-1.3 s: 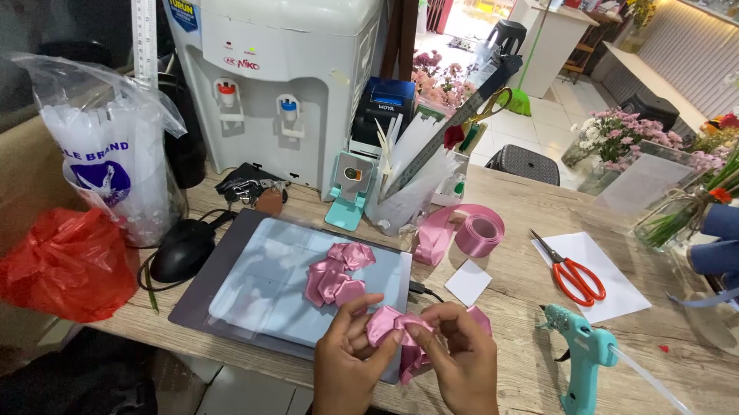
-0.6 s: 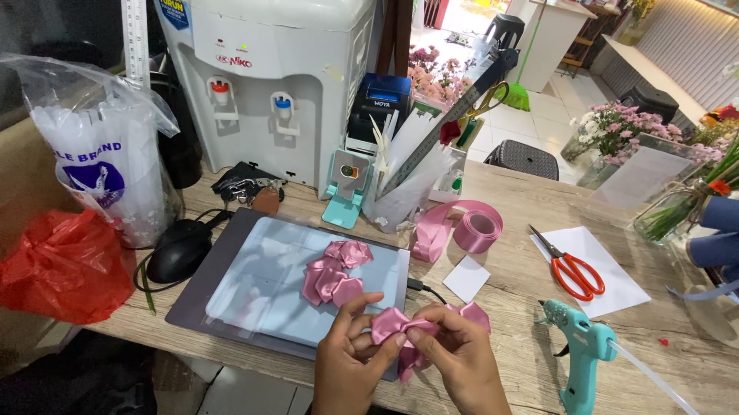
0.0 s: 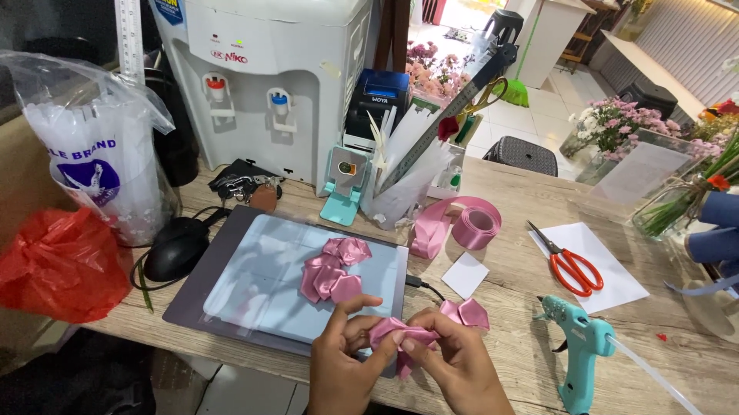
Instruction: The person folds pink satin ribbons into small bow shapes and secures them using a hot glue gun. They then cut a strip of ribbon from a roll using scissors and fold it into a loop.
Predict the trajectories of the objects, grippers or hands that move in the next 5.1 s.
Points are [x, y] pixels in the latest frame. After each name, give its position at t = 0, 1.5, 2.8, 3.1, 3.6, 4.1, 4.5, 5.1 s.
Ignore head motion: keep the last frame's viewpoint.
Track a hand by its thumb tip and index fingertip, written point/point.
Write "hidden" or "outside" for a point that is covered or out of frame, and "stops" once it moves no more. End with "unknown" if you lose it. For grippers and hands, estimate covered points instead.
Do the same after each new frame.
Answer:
teal hot glue gun: [583, 341] [583, 341] [583, 341] [583, 341] [582, 336] [639, 378] [549, 386] [535, 379]
joined pink satin ribbon petals: [402, 334] [468, 314] [469, 308] [482, 315] stops
folded pink satin ribbon petal: hidden [441, 349] [441, 349] [441, 349] [456, 329] [450, 302] [480, 316] [466, 323]
left hand: [401, 334]/[382, 305] [454, 332]/[436, 295] [424, 361]/[425, 365] [435, 357]/[428, 318] [431, 337]/[428, 320] [418, 301]/[415, 294] [456, 322]/[456, 310] [459, 334]/[463, 305]
right hand: [404, 340]/[402, 341] [484, 324]/[498, 311] [481, 329]/[473, 306] [549, 369]/[543, 361] [556, 350]/[571, 358] [601, 376]/[598, 366] [527, 391]/[518, 386] [508, 381]/[527, 390]

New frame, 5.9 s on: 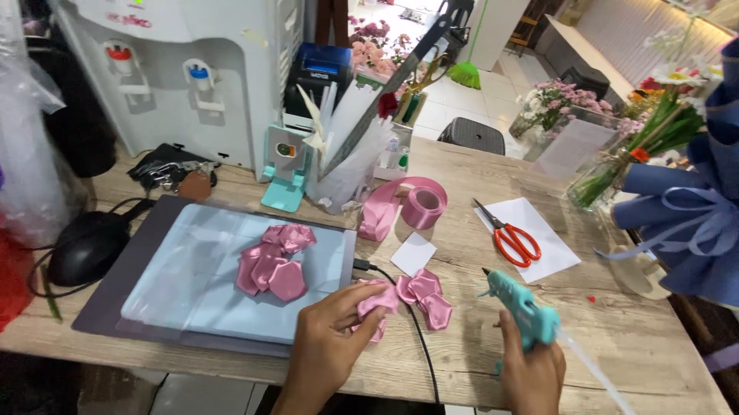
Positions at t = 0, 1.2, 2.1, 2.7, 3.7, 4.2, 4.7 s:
folded pink satin ribbon petal: [378, 301] [338, 312] [370, 320] [358, 327] [357, 341] [347, 331] [372, 318]
folded pink satin ribbon petal: hidden [367, 387] [443, 337] [390, 334] [386, 336] [381, 335] [396, 321]
left hand: [385, 316]/[387, 287] [345, 324]/[345, 295] [374, 336]/[371, 302] [364, 333]/[377, 314] [379, 351]/[360, 304] [365, 337]/[357, 315] [376, 332]/[394, 331]
right hand: [508, 314]/[501, 326] [370, 389]/[373, 385] [445, 340]/[443, 328] [396, 333]/[405, 309] [380, 342]/[382, 336] [422, 356]/[422, 341] [503, 327]/[512, 332]

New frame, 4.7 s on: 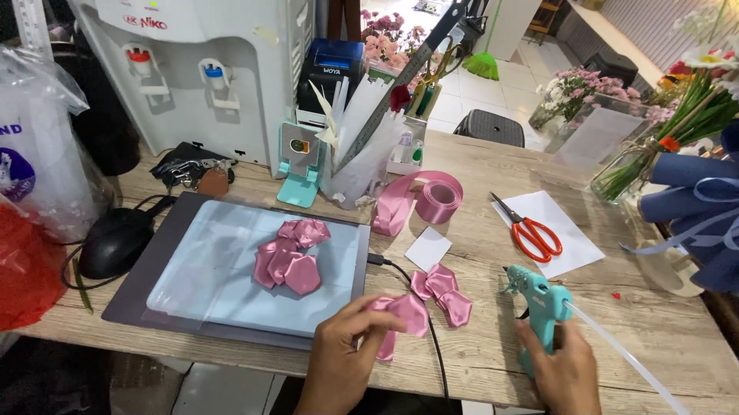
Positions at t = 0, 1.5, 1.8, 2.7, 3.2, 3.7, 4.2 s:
teal hot glue gun: [542, 305] [495, 351] [546, 299] stops
folded pink satin ribbon petal: [385, 311] [345, 314] [340, 315] [327, 313] [341, 323] [346, 335] [349, 340]
folded pink satin ribbon petal: [410, 315] [377, 302] [372, 300] [356, 298] [373, 311] [376, 322] [380, 329]
folded pink satin ribbon petal: [386, 346] [386, 346] [386, 346] [385, 347] [408, 329] [403, 334] [404, 340]
left hand: [389, 326]/[407, 325] [370, 308]/[371, 300] [369, 310]/[368, 301] [352, 312]/[355, 294] [369, 329]/[373, 304] [376, 338]/[382, 321] [389, 344]/[383, 326]
right hand: [521, 323]/[531, 328] [469, 363]/[465, 355] [526, 297]/[524, 315] [383, 348]/[387, 346] [416, 337]/[431, 308] [409, 339]/[425, 314] [397, 345]/[404, 327]

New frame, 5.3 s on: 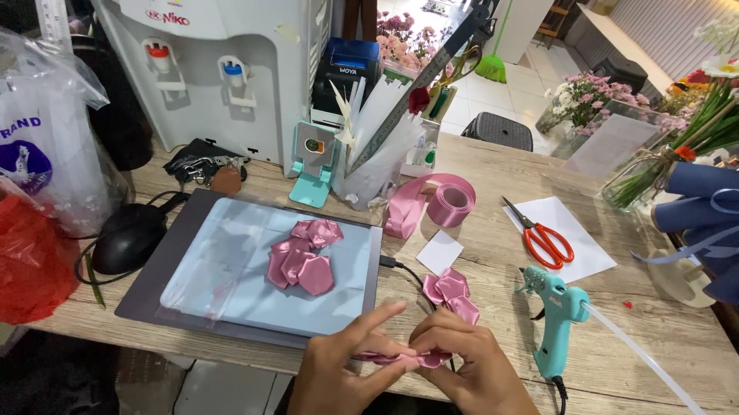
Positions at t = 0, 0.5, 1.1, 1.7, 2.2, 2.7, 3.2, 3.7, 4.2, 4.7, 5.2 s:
teal hot glue gun: [560, 309] [560, 309] [560, 309] [560, 309] [560, 309] [560, 309] [560, 309] [556, 339] [513, 379] [505, 369] [554, 339]
folded pink satin ribbon petal: [372, 356] [369, 359] [376, 356] [393, 304] [431, 287] [423, 291] stops
folded pink satin ribbon petal: [401, 356] [398, 355] [401, 355] [420, 301] [440, 280] [434, 277] stops
folded pink satin ribbon petal: [432, 360] [431, 353] [427, 348] [442, 292] [459, 280] stops
folded pink satin ribbon petal: [315, 274] [315, 274] [315, 274] [315, 274] [315, 274] [316, 275] [330, 275] [427, 323] [425, 310] [423, 311] [408, 307]
left hand: [418, 364]/[404, 302] [416, 359]/[403, 313] [405, 356]/[407, 346] [417, 310]/[416, 296] [438, 287]/[420, 251] [319, 280]/[289, 247] [337, 291]/[327, 283] [438, 324]/[426, 305] [424, 317]/[437, 298] [425, 321]/[437, 295] [410, 320]/[416, 293]
right hand: [406, 361]/[409, 361] [404, 362]/[405, 362] [409, 352]/[408, 353] [465, 325]/[471, 312] [465, 304]/[470, 290] [492, 331]/[489, 351] unknown

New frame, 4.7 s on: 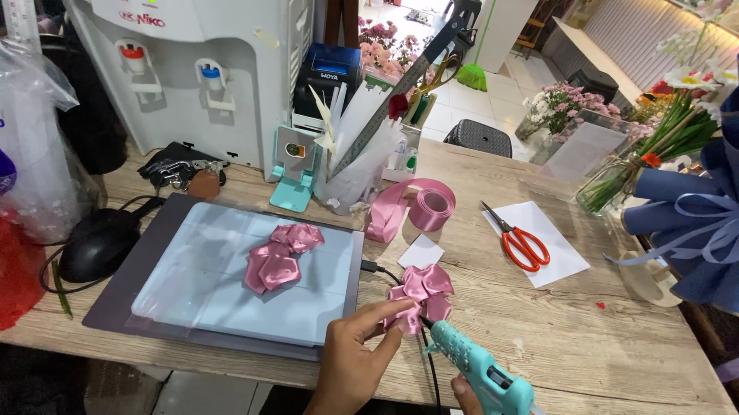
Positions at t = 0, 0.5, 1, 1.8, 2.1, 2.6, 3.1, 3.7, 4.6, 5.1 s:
teal hot glue gun: [483, 371] [527, 340] [521, 306] [521, 306] [521, 306] [521, 306] [521, 306] [521, 306] [537, 310] [452, 363]
folded pink satin ribbon petal: [401, 315] [386, 311] [248, 284] [245, 291] [325, 320] [332, 339] [333, 346] [343, 349] [346, 333] [332, 327]
folded pink satin ribbon petal: [279, 270] [279, 270] [279, 270] [307, 290] [371, 335] [374, 340] [370, 346] [377, 346] [380, 326] [368, 316]
left hand: [403, 325]/[414, 299] [387, 325]/[393, 297] [250, 291]/[246, 271] [245, 295]/[252, 276] [323, 320]/[335, 307] [349, 339]/[349, 324] [346, 346]/[345, 332] [362, 365]/[345, 302] [369, 336]/[375, 316] [364, 330]/[364, 313]
right hand: [457, 380]/[461, 387] [503, 338]/[502, 352] unknown

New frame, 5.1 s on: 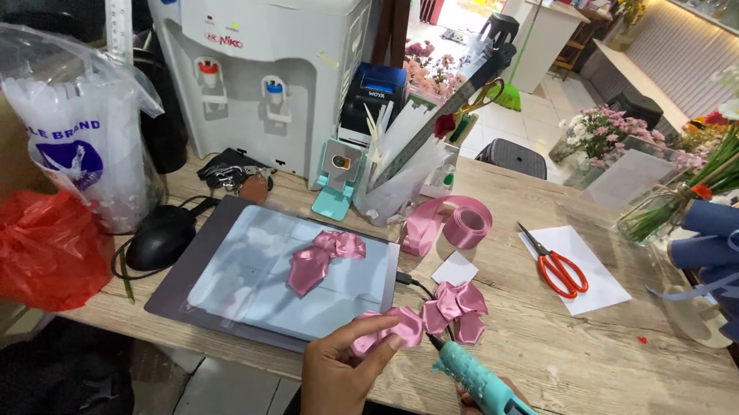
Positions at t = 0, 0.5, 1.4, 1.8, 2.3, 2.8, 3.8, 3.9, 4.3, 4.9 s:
teal hot glue gun: [482, 383] [470, 386] [575, 330] stops
folded pink satin ribbon petal: [369, 333] [363, 334] [277, 299] [292, 299] [292, 298] [373, 324] [372, 333] [374, 331] [370, 328] [372, 347]
folded pink satin ribbon petal: [404, 326] [397, 326] [305, 282] [311, 278] [318, 277] [404, 311] [403, 322] [404, 317] [396, 303] [406, 335]
folded pink satin ribbon petal: [350, 244] [350, 244] [350, 244] [350, 244] [370, 268] [466, 337] [445, 372] [438, 377] [422, 360] [442, 363]
folded pink satin ribbon petal: [327, 241] [327, 241] [327, 241] [327, 241] [352, 260] [322, 284] stops
left hand: [400, 339]/[400, 322] [393, 340]/[393, 324] [299, 294]/[301, 280] [306, 292]/[303, 274] [309, 296]/[310, 277] [392, 326]/[398, 308] [400, 336]/[407, 324] [406, 345]/[409, 313] [416, 354]/[401, 300] [403, 348]/[410, 334]
right hand: [475, 404]/[476, 369] [459, 413]/[467, 408] [518, 366]/[513, 394] [356, 264]/[364, 248] [382, 280]/[378, 285] [485, 353]/[482, 338] [450, 365]/[465, 352] [442, 369]/[458, 357] [420, 361]/[436, 341] [449, 366]/[465, 330]

